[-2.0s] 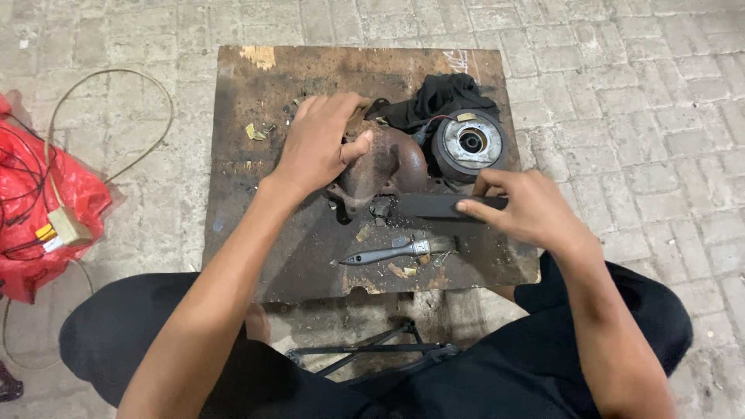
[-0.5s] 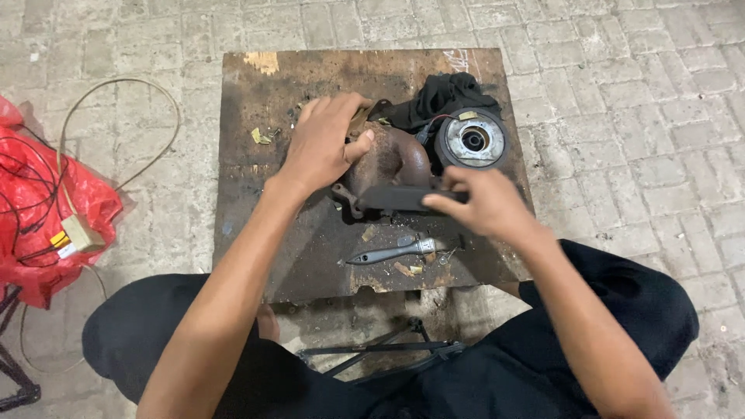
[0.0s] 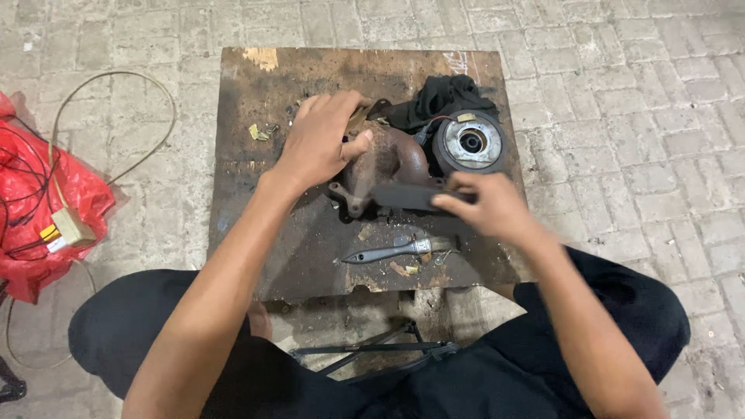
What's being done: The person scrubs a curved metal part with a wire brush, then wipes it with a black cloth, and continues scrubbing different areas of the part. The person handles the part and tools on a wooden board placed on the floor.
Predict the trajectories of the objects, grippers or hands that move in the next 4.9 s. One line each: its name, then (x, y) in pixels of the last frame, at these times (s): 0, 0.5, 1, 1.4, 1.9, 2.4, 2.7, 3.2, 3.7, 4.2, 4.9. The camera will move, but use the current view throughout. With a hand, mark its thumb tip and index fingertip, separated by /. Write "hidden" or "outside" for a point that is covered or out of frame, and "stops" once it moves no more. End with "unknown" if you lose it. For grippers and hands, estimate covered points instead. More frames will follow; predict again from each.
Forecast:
black wire brush: (426, 198) (444, 198) (461, 194) (448, 195) (462, 194) (458, 190) (426, 194) (453, 194) (444, 198) (457, 198) (466, 188)
right hand: (433, 208)/(447, 207) (450, 200)/(462, 202) (471, 193)/(483, 204) (456, 198)/(467, 206) (471, 188)/(485, 201) (470, 187)/(482, 201) (439, 198)/(450, 210) (461, 192)/(477, 203) (452, 212)/(470, 207) (464, 205)/(498, 206) (473, 182)/(490, 201)

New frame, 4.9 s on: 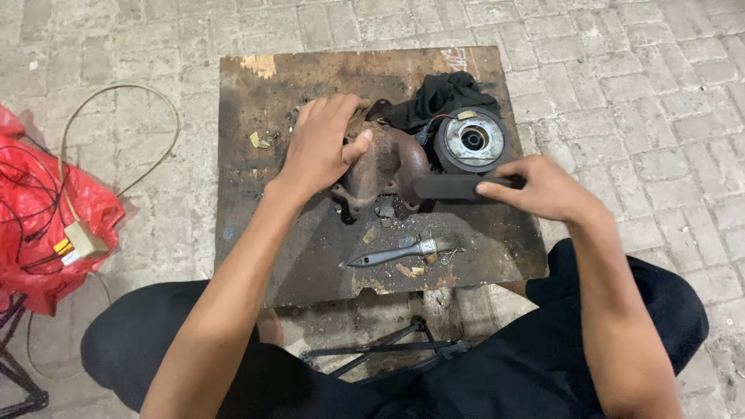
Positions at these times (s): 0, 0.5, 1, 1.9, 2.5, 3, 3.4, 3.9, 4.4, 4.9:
black wire brush: (468, 186) (475, 186) (462, 196) (459, 166) (399, 209) (407, 186) (461, 120) (443, 136) (448, 137) (457, 134)
right hand: (474, 181)/(493, 198) (485, 185)/(502, 204) (472, 195)/(484, 199) (470, 160)/(478, 158) (402, 210)/(425, 206) (422, 189)/(441, 183) (471, 116)/(480, 108) (454, 97)/(464, 119) (466, 96)/(477, 112) (474, 95)/(481, 97)

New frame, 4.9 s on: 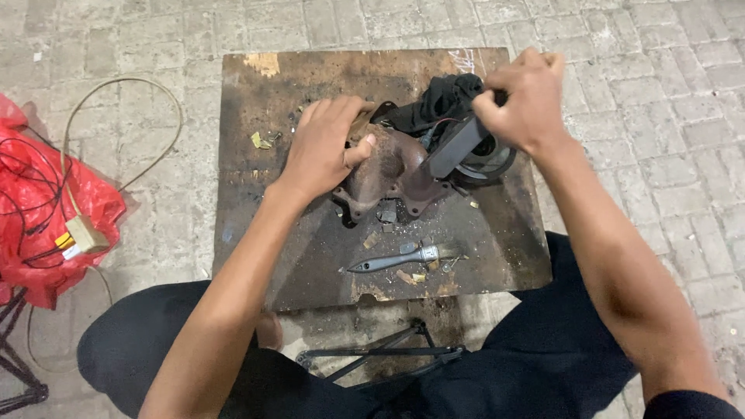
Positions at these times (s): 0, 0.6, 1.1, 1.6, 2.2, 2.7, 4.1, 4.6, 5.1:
black wire brush: (466, 139) (421, 189) (467, 156) (457, 153) (418, 207) (432, 195) (568, 84) (506, 122) (492, 109)
left hand: (380, 142)/(366, 114) (380, 139)/(370, 111) (383, 139)/(372, 105) (382, 138)/(371, 107) (383, 135)/(373, 106) (383, 131)/(369, 105) (384, 124)/(378, 97) (367, 142)/(370, 96) (368, 146)/(380, 106)
right hand: (485, 98)/(492, 101) (429, 144)/(436, 154) (488, 110)/(495, 116) (476, 106)/(477, 110) (431, 165)/(438, 169) (450, 155)/(458, 160) (617, 47)/(597, 71) (527, 98)/(536, 120) (511, 105)/(527, 129)

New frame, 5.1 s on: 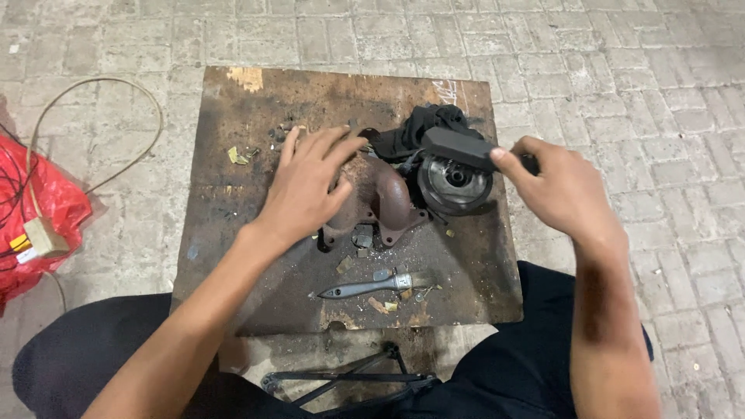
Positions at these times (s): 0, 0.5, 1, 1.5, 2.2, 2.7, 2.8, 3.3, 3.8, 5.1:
black wire brush: (476, 152) (480, 153) (476, 154) (477, 158) (454, 198) (457, 204) (426, 222) (418, 224) (455, 222) (438, 227)
left hand: (350, 178)/(365, 139) (345, 187)/(402, 172) (349, 192)/(384, 191) (347, 181)/(386, 159) (360, 160)/(377, 130) (368, 180)/(380, 158) (369, 177)/(382, 159) (369, 173)/(378, 141) (364, 159)/(373, 133) (357, 158)/(377, 133)
right hand: (494, 151)/(509, 174) (499, 152)/(514, 173) (493, 151)/(508, 173) (491, 158)/(507, 170) (456, 205)/(482, 190) (453, 209)/(486, 208) (424, 230)/(453, 224) (420, 227)/(443, 240) (468, 249)/(452, 201) (456, 245)/(427, 215)

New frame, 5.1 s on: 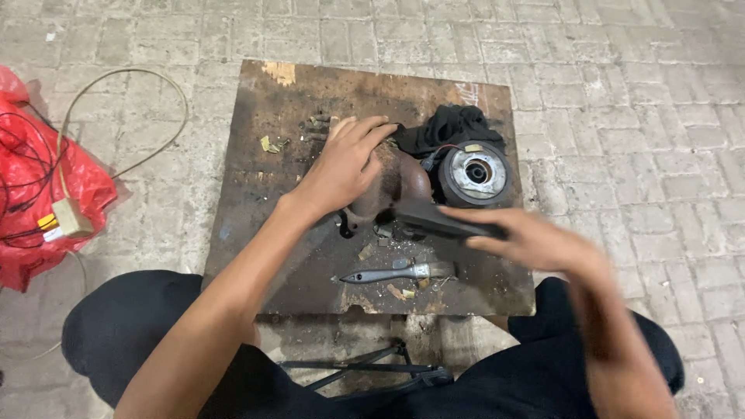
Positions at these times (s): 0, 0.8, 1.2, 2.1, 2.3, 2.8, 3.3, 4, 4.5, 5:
black wire brush: (449, 221) (472, 219) (454, 218) (423, 218) (453, 222) (455, 221) (456, 221) (405, 219) (417, 218) (430, 218)
right hand: (467, 240)/(439, 210) (485, 232)/(458, 203) (470, 221)/(470, 213) (437, 222)/(454, 247) (469, 227)/(480, 243) (471, 220)/(480, 243) (472, 218)/(478, 236) (413, 224)/(426, 228) (427, 225)/(433, 237) (441, 216)/(445, 231)

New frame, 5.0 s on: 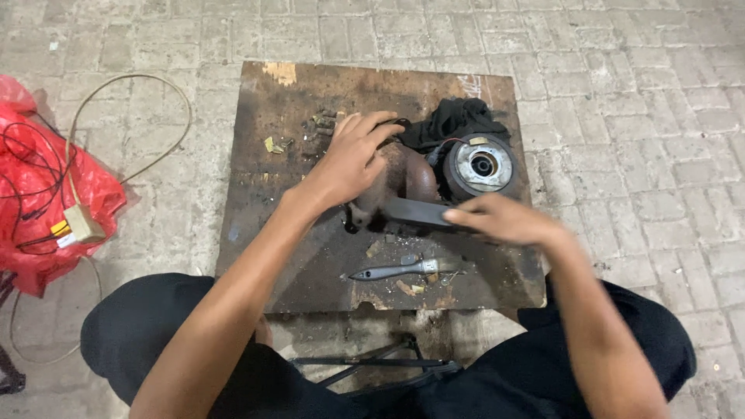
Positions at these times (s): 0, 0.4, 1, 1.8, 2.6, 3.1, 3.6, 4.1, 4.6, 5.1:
black wire brush: (434, 214) (407, 210) (440, 216) (399, 211) (441, 210) (440, 213) (433, 214) (445, 211) (436, 212) (423, 210)
right hand: (446, 212)/(450, 226) (412, 217)/(425, 222) (451, 212)/(461, 226) (407, 217)/(424, 221) (458, 210)/(466, 221) (456, 215)/(468, 237) (450, 214)/(467, 237) (463, 215)/(475, 232) (457, 214)/(469, 229) (428, 216)/(452, 218)

